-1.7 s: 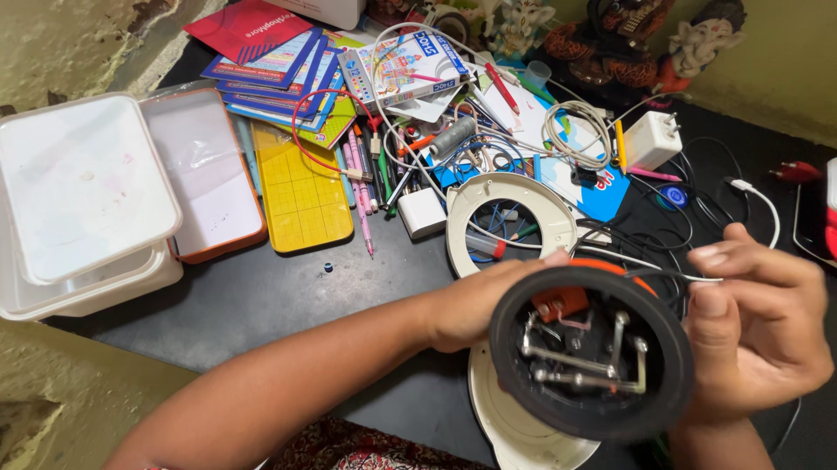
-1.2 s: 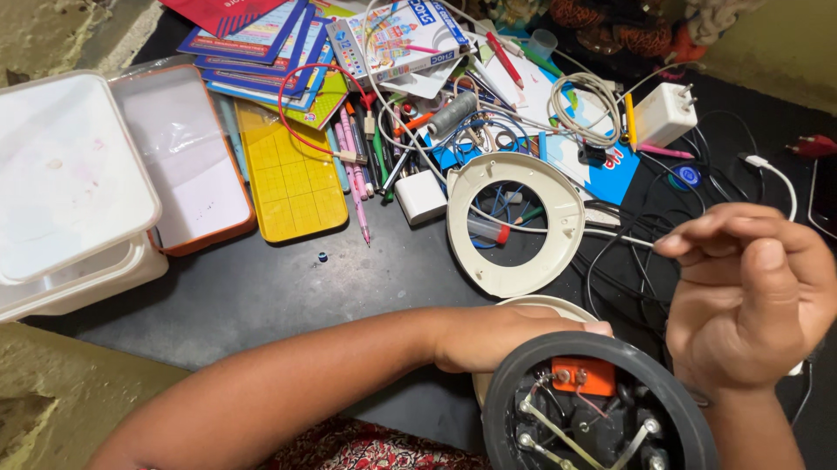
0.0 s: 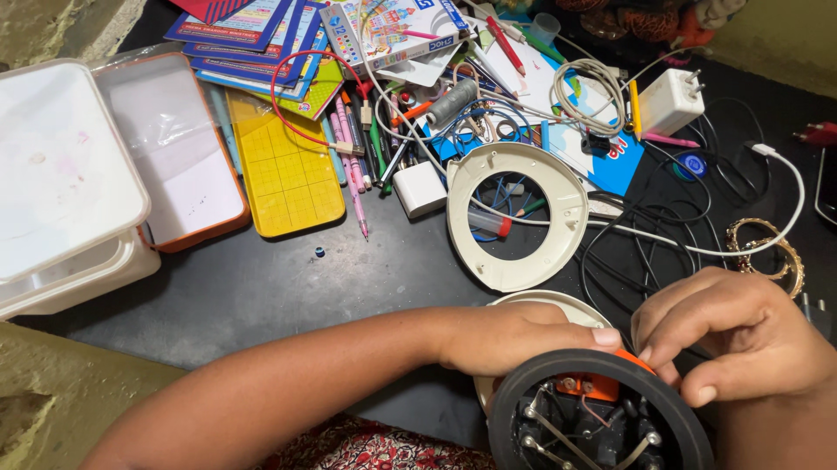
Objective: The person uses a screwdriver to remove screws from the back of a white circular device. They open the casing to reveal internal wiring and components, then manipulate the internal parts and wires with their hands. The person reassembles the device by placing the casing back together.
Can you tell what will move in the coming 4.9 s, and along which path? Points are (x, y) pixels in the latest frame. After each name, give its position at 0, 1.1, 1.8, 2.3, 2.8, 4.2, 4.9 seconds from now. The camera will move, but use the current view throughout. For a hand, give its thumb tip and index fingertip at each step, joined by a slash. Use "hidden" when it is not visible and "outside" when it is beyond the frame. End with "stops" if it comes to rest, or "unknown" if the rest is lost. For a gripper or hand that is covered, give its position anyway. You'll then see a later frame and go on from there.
black and orange extension cord reel: (599, 418) (620, 376) (635, 383) (634, 352) (640, 365) (623, 297) (625, 305)
left hand: (607, 333)/(611, 383) (591, 278)/(575, 350) (601, 292)/(594, 362) (587, 267)/(604, 326) (590, 279)/(611, 331) (561, 219)/(618, 249) (566, 231)/(604, 281)
right hand: (702, 400)/(661, 367) (796, 323)/(807, 284) outside/(835, 256) outside outside (663, 342)/(657, 279) (655, 343)/(647, 286)

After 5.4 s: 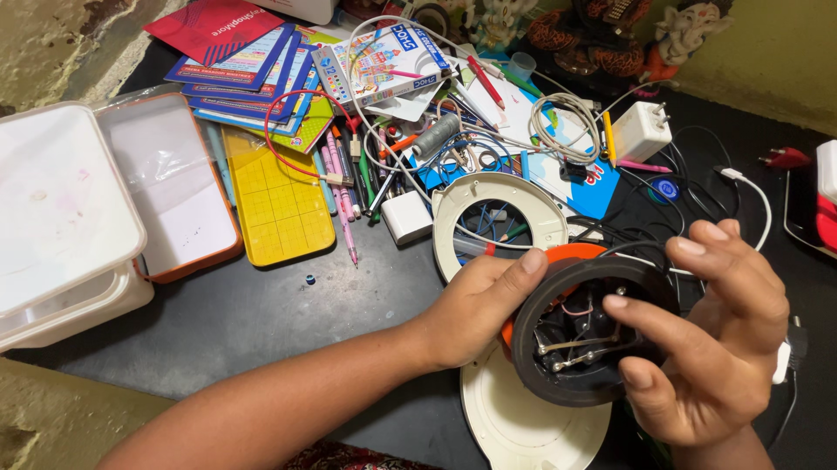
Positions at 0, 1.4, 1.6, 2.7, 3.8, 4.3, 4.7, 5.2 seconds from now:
black and orange extension cord reel: (592, 326) (564, 376) (564, 390) (583, 391) (598, 380) (574, 299) (568, 297) (567, 298)
left hand: (530, 257)/(573, 300) (536, 264)/(556, 332) (540, 275)/(558, 342) (552, 288)/(562, 353) (561, 301)/(578, 349) (511, 255)/(535, 289) (505, 256)/(526, 290) (503, 259)/(518, 294)
right hand: (620, 370)/(617, 298) (647, 322)/(646, 310) (655, 334)/(655, 311) (657, 338)/(651, 307) (699, 328)/(657, 298) (609, 389)/(616, 368) (573, 366)/(570, 344) (555, 365)/(560, 343)

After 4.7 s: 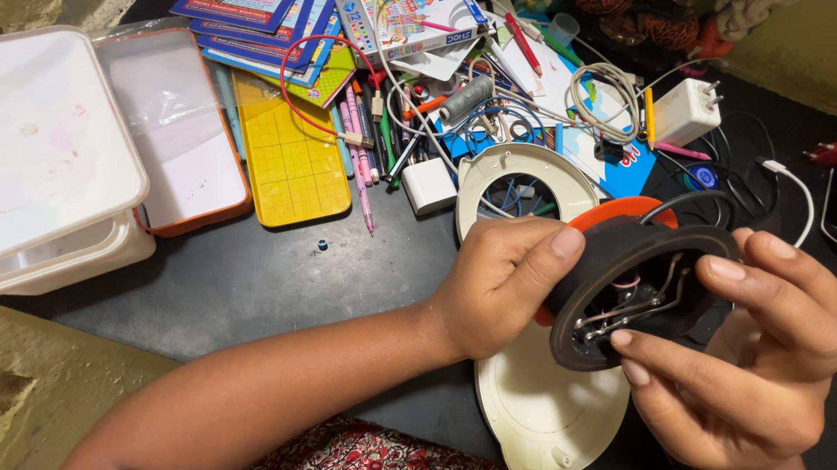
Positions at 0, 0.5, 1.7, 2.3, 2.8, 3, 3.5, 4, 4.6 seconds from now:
black and orange extension cord reel: (636, 287) (631, 287) (685, 368) (712, 392) (734, 411) (638, 336) (662, 222) (657, 277) (654, 397)
left hand: (569, 236)/(580, 274) (566, 239)/(570, 278) (592, 309)/(575, 363) (632, 356)/(619, 399) (631, 375)/(625, 398) (576, 266)/(602, 316) (547, 219)/(578, 209) (557, 302)/(591, 217) (552, 424)/(605, 360)
right hand: (626, 361)/(630, 339) (604, 357)/(617, 336) (762, 323)/(810, 286) outside/(805, 212) (831, 266)/(770, 219) (788, 235)/(716, 227) (729, 267)/(694, 212) (778, 340)/(719, 217) (788, 392)/(647, 346)

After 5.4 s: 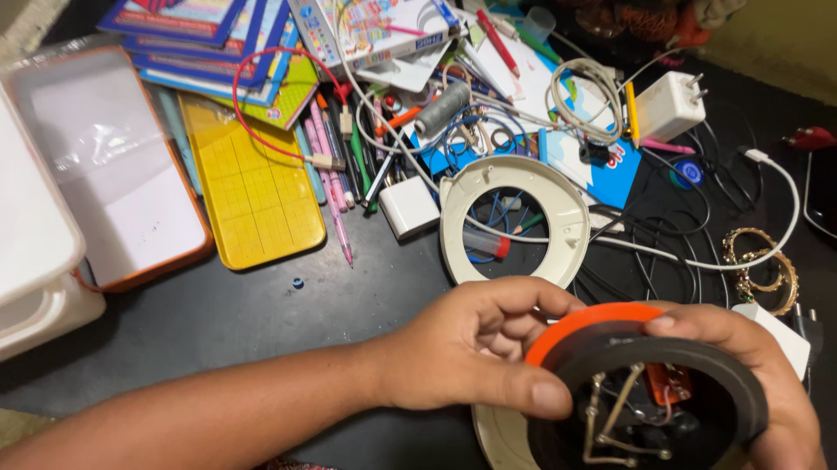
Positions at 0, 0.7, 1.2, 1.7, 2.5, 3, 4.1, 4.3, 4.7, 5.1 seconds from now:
black and orange extension cord reel: (645, 398) (623, 395) (619, 396) (618, 400) (605, 403) (605, 399) (595, 384) (589, 380) (582, 381) (576, 377)
left hand: (549, 401)/(586, 332) (542, 348)/(572, 342) (535, 328)/(566, 345) (534, 336)/(572, 344) (535, 356)/(561, 350) (546, 369)/(551, 360) (537, 310)/(540, 345) (533, 302)/(531, 341) (535, 304)/(528, 342) (531, 295)/(530, 327)
right hand: (773, 428)/(666, 329) (722, 440)/(640, 327) (740, 450)/(626, 317) (695, 429)/(624, 328) (644, 408)/(625, 342) (685, 426)/(615, 333) (694, 410)/(618, 287) (683, 406)/(615, 293) (655, 411)/(612, 294) (656, 416)/(650, 312)

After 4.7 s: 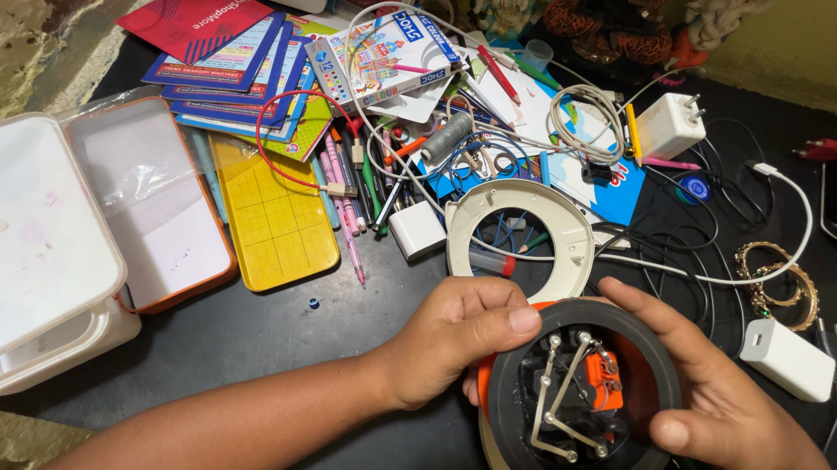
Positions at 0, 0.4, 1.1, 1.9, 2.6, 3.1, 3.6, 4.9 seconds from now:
black and orange extension cord reel: (581, 388) (568, 382) (562, 396) (564, 398) (567, 408) (569, 407) (574, 408) (582, 402)
left hand: (526, 311)/(524, 350) (521, 302)/(525, 334) (524, 343)/(531, 358) (524, 330)/(544, 354) (535, 349)/(524, 377) (534, 351)/(534, 375) (537, 349)/(534, 376) (545, 348)/(551, 365)
right hand: (656, 417)/(615, 301) (644, 419)/(635, 316) (588, 413)/(571, 378) (573, 390)/(584, 378) (612, 413)/(651, 367) (615, 413)/(649, 364) (624, 407)/(678, 357) (601, 416)/(662, 363)

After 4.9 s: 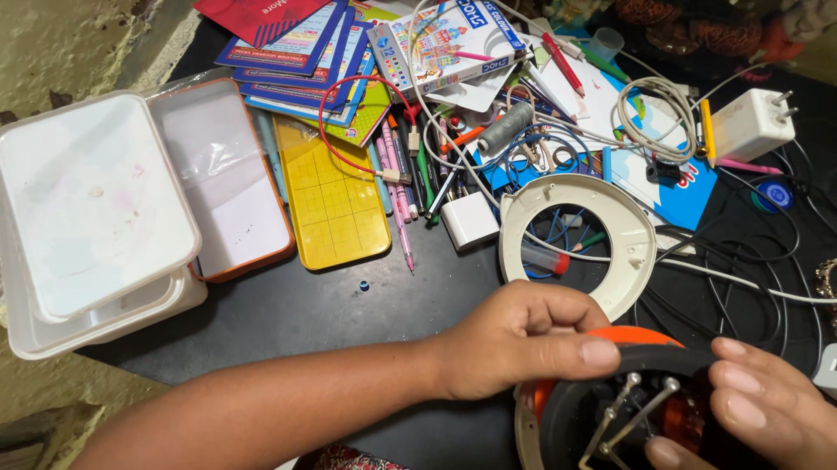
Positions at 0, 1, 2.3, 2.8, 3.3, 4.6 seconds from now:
black and orange extension cord reel: (634, 411) (662, 343) (751, 336) (748, 337) (695, 315) (631, 373)
left hand: (602, 352)/(605, 371) (599, 332)/(633, 321) (614, 457)/(678, 407) (600, 452)/(671, 397) (590, 450)/(665, 340) (588, 320)/(656, 294)
right hand: (649, 428)/(727, 380) (650, 433)/(669, 346) outside/(774, 305) outside/(772, 305) (799, 356)/(720, 330) (581, 395)/(580, 407)

